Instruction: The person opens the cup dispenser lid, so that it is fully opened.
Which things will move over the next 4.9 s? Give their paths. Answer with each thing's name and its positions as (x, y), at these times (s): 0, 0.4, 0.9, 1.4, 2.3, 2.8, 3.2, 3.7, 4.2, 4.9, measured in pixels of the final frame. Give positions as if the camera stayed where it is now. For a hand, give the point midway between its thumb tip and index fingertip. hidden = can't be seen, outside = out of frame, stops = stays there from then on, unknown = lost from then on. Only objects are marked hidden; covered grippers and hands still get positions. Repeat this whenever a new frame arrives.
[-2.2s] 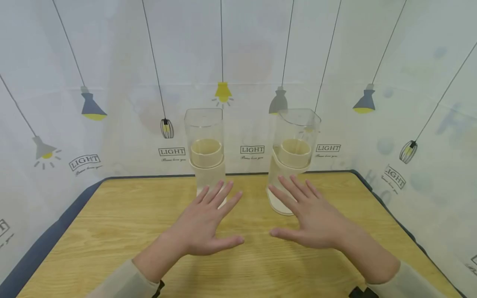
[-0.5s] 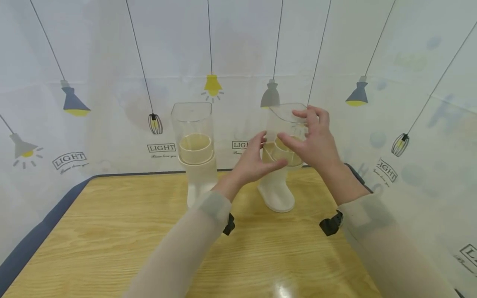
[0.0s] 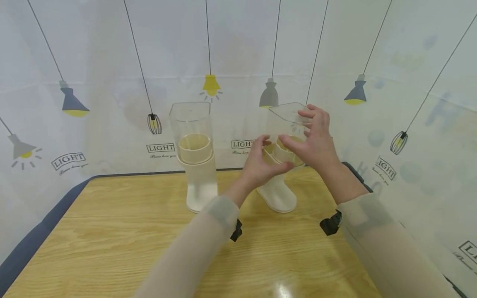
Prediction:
clear plastic dispenser lid: (288, 132) (290, 132) (290, 131) (290, 131) (290, 132) (291, 131) (292, 130) (297, 127) (327, 118) (360, 147)
right hand: (290, 126) (290, 126) (291, 125) (291, 121) (287, 115) (288, 113) (290, 112) (296, 108) (328, 101) (367, 127)

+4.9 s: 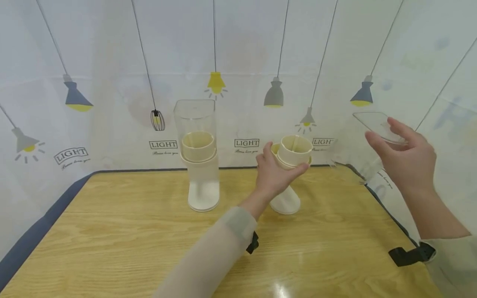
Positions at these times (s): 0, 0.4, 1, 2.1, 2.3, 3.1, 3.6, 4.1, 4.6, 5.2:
clear plastic dispenser lid: (365, 149) (358, 168) (348, 178) (343, 170) stops
left hand: (286, 152) (285, 151) (283, 149) (283, 149) (283, 149) (283, 149) (278, 153) (263, 167) (242, 177) (198, 162)
right hand: (373, 129) (362, 147) (349, 159) (344, 156) (343, 156) (342, 156) (352, 153) (338, 155) (293, 164) (256, 155)

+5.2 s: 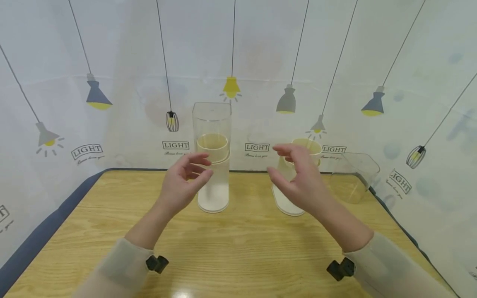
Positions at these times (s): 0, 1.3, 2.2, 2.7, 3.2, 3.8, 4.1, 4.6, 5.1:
left hand: (212, 163) (210, 143) (215, 153) (217, 155) stops
right hand: (270, 159) (215, 130) (223, 132) (226, 130) (219, 129) stops

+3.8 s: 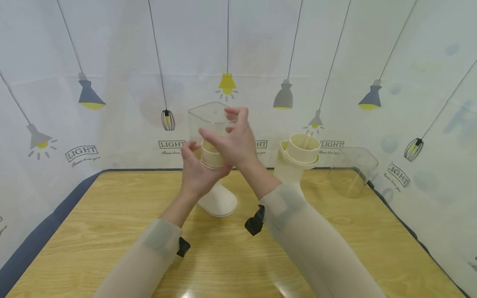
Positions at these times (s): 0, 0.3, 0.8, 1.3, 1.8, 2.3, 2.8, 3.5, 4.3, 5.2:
clear plastic dispenser lid: (212, 132) (211, 133) (212, 133) (210, 132) (212, 129) (216, 126) (243, 116) (293, 143) (329, 184) (365, 201)
right hand: (217, 121) (216, 123) (217, 123) (215, 123) (216, 120) (223, 116) (253, 111) (303, 134) (333, 181) (369, 190)

